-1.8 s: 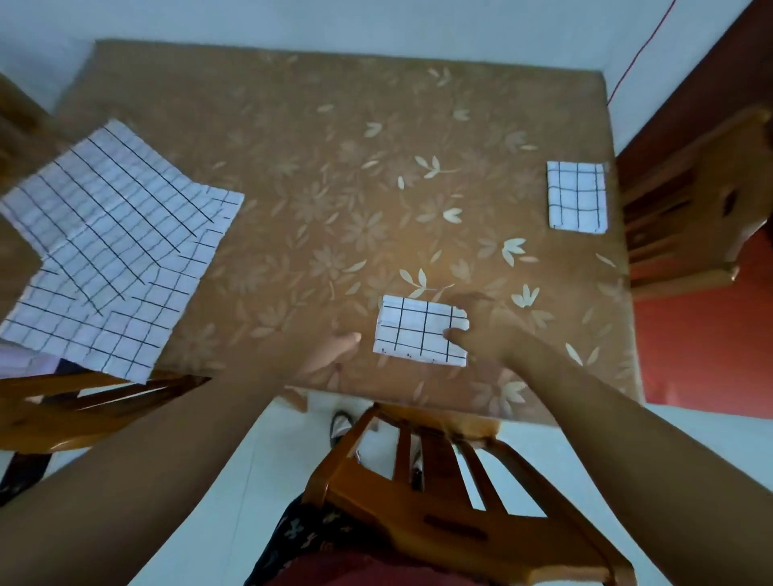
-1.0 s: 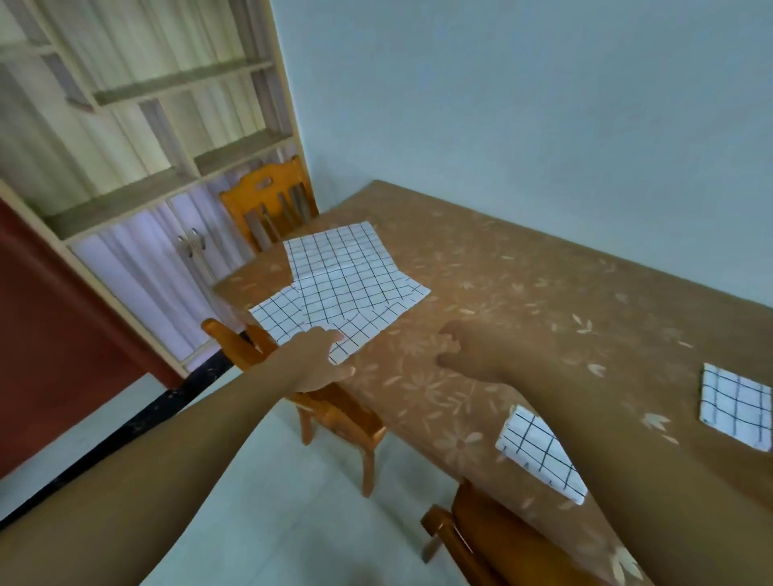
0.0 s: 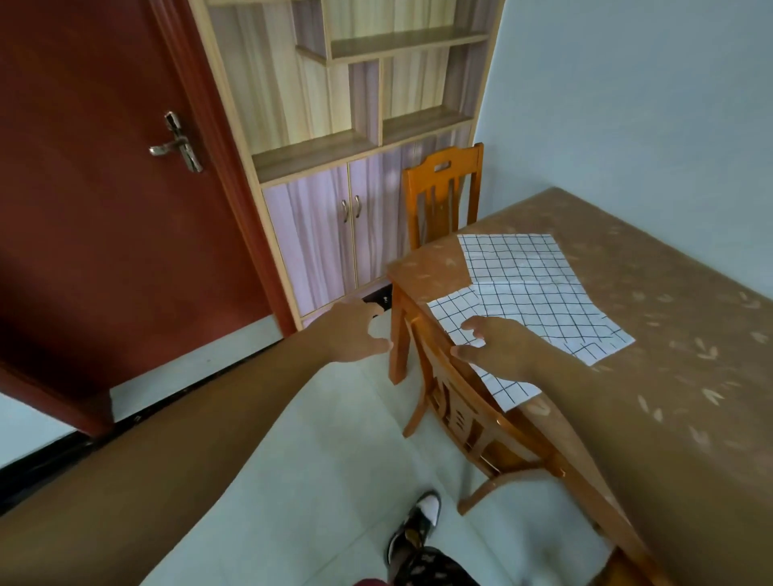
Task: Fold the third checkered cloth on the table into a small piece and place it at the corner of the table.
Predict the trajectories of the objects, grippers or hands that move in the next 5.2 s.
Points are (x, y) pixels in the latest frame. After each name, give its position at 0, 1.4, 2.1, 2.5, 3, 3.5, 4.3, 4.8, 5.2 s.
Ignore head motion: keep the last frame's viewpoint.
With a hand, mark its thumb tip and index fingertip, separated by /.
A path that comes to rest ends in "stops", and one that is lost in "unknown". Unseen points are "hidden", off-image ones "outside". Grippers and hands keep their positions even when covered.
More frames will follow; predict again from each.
white checkered cloth: (537, 290) (537, 290) (537, 290) (523, 271) (546, 264) (552, 257) (552, 233) (559, 241) (556, 246)
left hand: (394, 342)/(381, 306) (498, 282)/(503, 270) (489, 295)/(494, 283) (504, 269)/(496, 273) (555, 238)/(552, 240) (537, 238)/(552, 231) (504, 164)/(501, 168) (540, 167)/(535, 174) (523, 158)/(522, 164)
right hand: (453, 343)/(462, 322) (543, 290)/(559, 281) (521, 297)/(547, 289) (522, 284)/(535, 281) (535, 256)/(572, 255) (621, 233)/(623, 240) (623, 245)/(629, 241) (622, 223)/(623, 228) (676, 239)/(670, 244)

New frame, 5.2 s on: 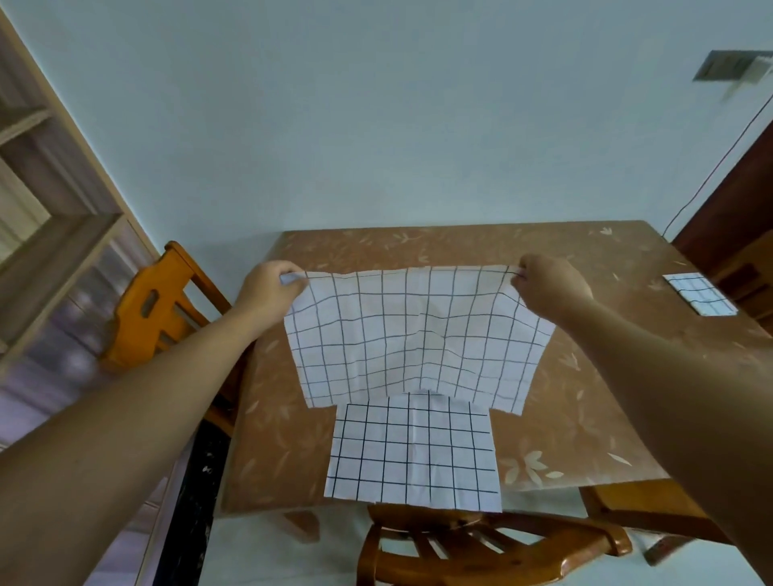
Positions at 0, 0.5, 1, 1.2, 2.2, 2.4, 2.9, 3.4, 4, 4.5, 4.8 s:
white checkered cloth: (413, 335) (412, 318) (410, 336) (401, 361) (376, 343) (377, 340) (408, 330) (438, 326) (454, 327) (432, 338) (431, 338)
left hand: (306, 277)/(307, 281) (353, 275)/(359, 280) (402, 288)/(404, 285) (397, 287)/(407, 290) (361, 274)/(372, 279) (346, 270)/(356, 275) (331, 270)/(335, 282) (389, 266)/(374, 242) (462, 275)/(465, 275) (432, 278)/(429, 268) (427, 278)/(428, 273)
right hand: (522, 275)/(524, 284) (490, 282)/(497, 298) (436, 288)/(425, 292) (433, 286)/(424, 292) (456, 337)/(440, 315) (458, 322)/(458, 325) (469, 284)/(470, 275) (478, 269)/(476, 256) (506, 322)/(507, 319) (489, 311)/(491, 314) (494, 312)/(495, 311)

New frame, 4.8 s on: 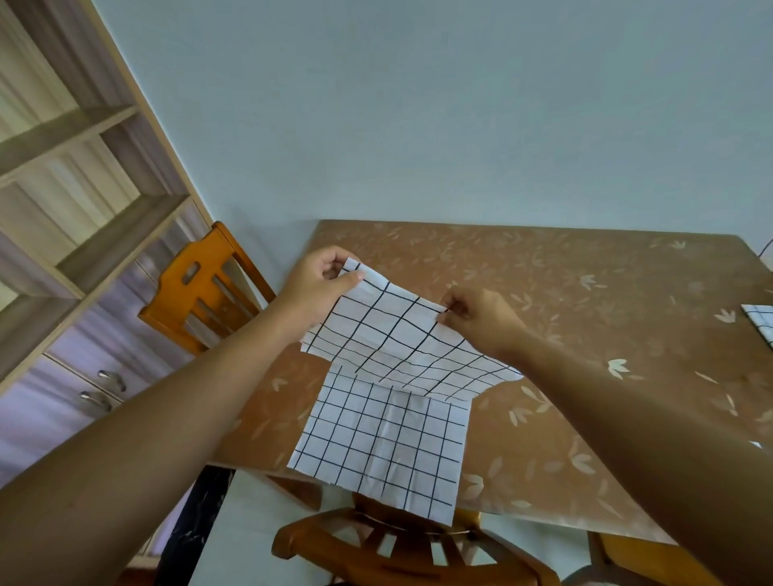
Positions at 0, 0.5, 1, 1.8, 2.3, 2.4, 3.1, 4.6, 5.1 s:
white checkered cloth: (399, 336) (388, 329) (373, 325) (397, 313) (422, 307) (423, 313) (408, 345) (403, 347) (395, 340)
left hand: (361, 273)/(361, 268) (352, 241)/(354, 250) (296, 232)/(297, 246) (330, 231)/(309, 212) (364, 303)/(367, 297) (364, 300)/(363, 299) (354, 308)/(353, 300) (336, 309)/(338, 294) (332, 313)/(329, 300)
right hand: (442, 316)/(444, 315) (454, 344)/(459, 334) (472, 337)/(481, 339) (417, 286)/(411, 291) (465, 250)/(445, 260) (467, 254)/(448, 265) (471, 296)/(460, 298) (467, 298)/(475, 275) (458, 306)/(451, 295)

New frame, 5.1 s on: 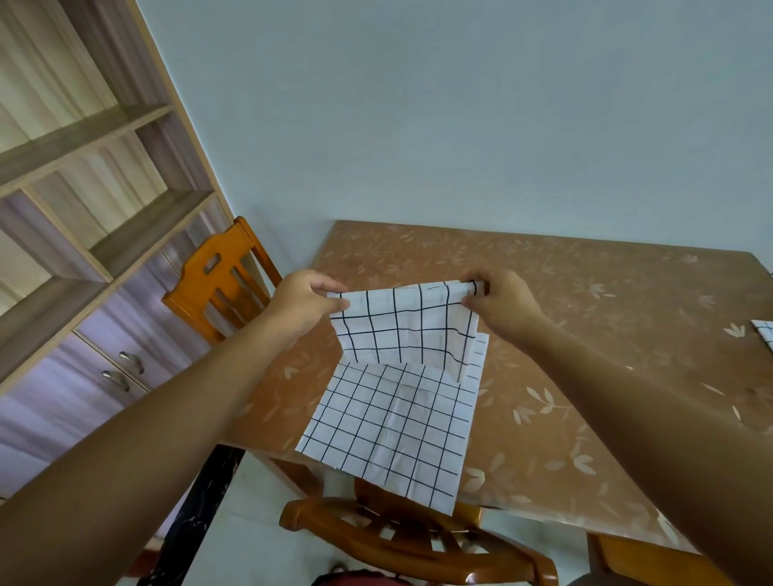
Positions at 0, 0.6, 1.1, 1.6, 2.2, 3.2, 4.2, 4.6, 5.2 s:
white checkered cloth: (407, 326) (402, 328) (407, 322) (413, 343) (404, 305) (407, 321) (407, 318) (414, 281) (419, 275)
left hand: (349, 298)/(347, 287) (335, 274)/(341, 275) (338, 268)/(339, 261) (419, 284)/(416, 282) (355, 253)/(357, 253) (366, 284)/(375, 280) (336, 279)/(374, 296) (355, 240)/(369, 275) (378, 274)/(384, 244)
right hand: (468, 297)/(461, 287) (469, 288)/(467, 287) (463, 281)/(463, 285) (424, 296)/(427, 286) (468, 253)/(459, 269) (445, 293)/(432, 286) (489, 252)/(437, 304) (531, 224)/(458, 273) (458, 270)/(459, 250)

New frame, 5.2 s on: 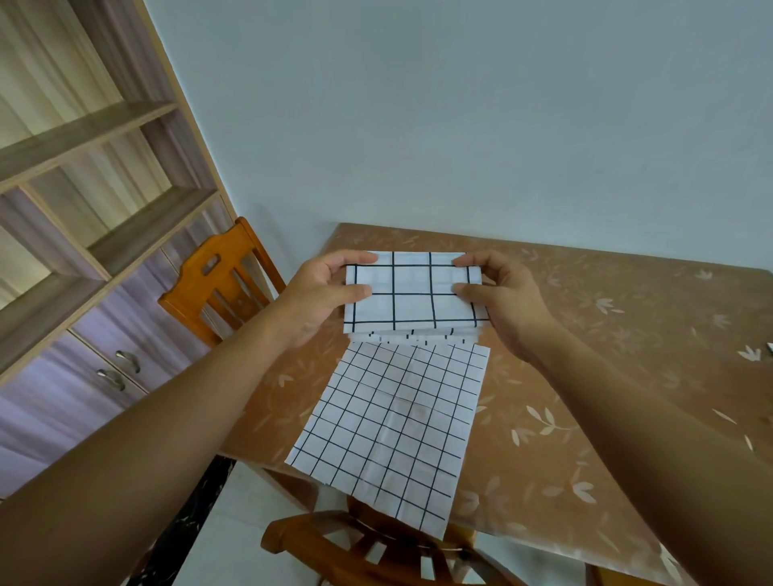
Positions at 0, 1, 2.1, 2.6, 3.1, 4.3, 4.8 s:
white checkered cloth: (413, 294) (358, 318) (243, 289) (242, 315) (285, 305) (311, 307) (321, 307)
left hand: (369, 291)/(377, 261) (323, 295)/(371, 264) (229, 257)/(239, 273) (260, 254)/(256, 261) (259, 254)/(254, 273) (283, 314)/(289, 292) (297, 314)/(304, 293)
right hand: (455, 290)/(456, 269) (363, 291)/(384, 307) (277, 251)/(277, 259) (255, 270)/(260, 279) (349, 306)/(356, 315) (339, 320)/(341, 304) (346, 319)/(347, 307)

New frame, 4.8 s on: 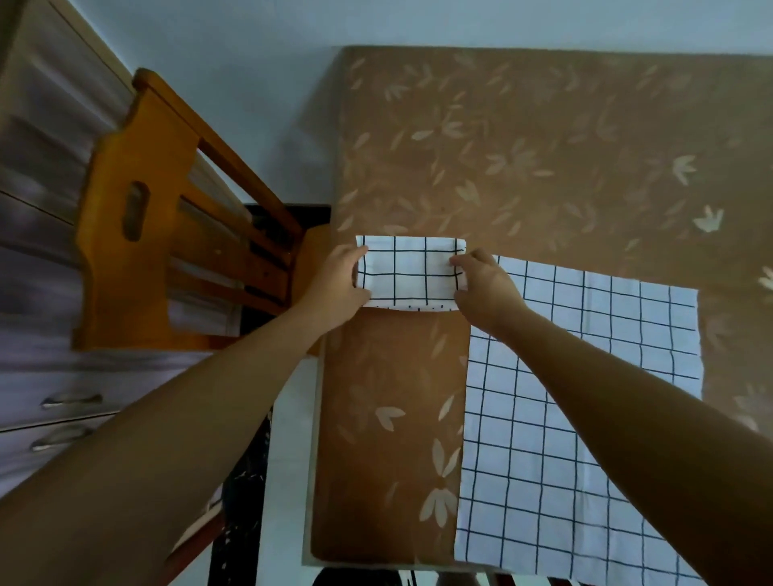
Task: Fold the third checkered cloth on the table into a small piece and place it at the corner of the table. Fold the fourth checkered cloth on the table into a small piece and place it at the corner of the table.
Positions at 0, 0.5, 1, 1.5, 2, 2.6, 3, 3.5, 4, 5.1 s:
left hand: (367, 292)/(361, 245) (384, 259)/(381, 230) (401, 271)/(388, 230) (391, 272)/(380, 221) (436, 384)/(414, 316) outside outside outside outside (534, 442)/(529, 385)
right hand: (467, 292)/(454, 261) (445, 269)/(444, 240) (414, 276)/(429, 236) (420, 278)/(431, 234) (523, 408)/(528, 344) outside outside outside outside (628, 451)/(638, 405)

